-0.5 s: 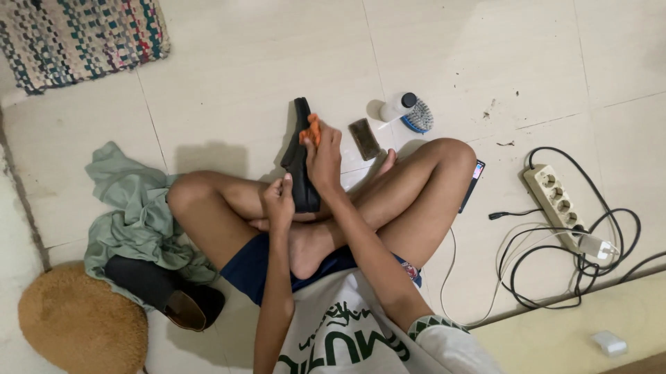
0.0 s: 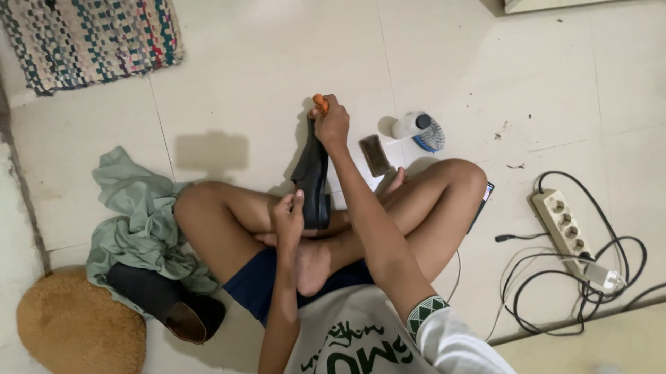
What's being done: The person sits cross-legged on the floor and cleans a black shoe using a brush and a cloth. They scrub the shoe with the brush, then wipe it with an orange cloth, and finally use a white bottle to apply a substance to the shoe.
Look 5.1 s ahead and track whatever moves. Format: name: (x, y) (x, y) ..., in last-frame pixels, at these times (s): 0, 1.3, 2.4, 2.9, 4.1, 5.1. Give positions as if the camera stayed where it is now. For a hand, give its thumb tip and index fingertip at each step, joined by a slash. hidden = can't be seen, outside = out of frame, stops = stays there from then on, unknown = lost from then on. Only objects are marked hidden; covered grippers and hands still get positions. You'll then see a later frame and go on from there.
black leather shoe: (311, 172) (311, 167) (313, 178) (306, 191) (296, 198) (289, 196)
orange cloth: (321, 104) (357, 231) (384, 298) outside outside (431, 194)
left hand: (298, 194)/(304, 201) (295, 191)/(300, 199) (287, 193)/(299, 190) (293, 198)/(297, 196) (278, 189)/(276, 192) (247, 199)/(258, 200)
right hand: (315, 109)/(322, 99) (317, 201)/(311, 196) (328, 231)/(349, 210) (359, 214)/(370, 200) (387, 194)/(412, 179) (396, 155)/(420, 141)

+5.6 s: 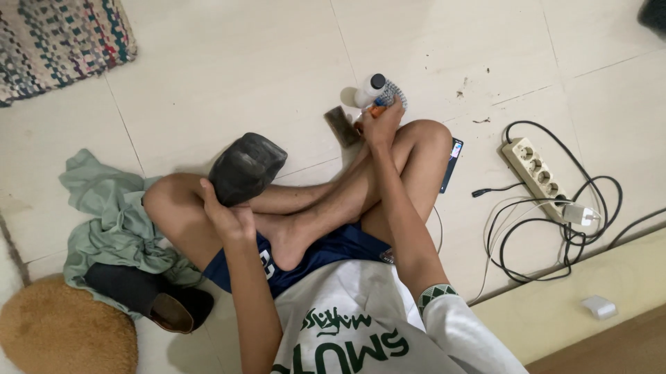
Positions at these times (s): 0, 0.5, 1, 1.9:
black leather shoe: (247, 169) (264, 172) (261, 159) (265, 154)
white bottle with black cap: (369, 89) (370, 95) (354, 122) (344, 132)
left hand: (200, 175)/(216, 170) (207, 184)/(219, 177) (258, 184)/(260, 174) (274, 193)/(268, 191)
right hand: (365, 113)/(396, 93) (361, 96)/(383, 86) (361, 122)/(362, 116) (349, 134)/(351, 128)

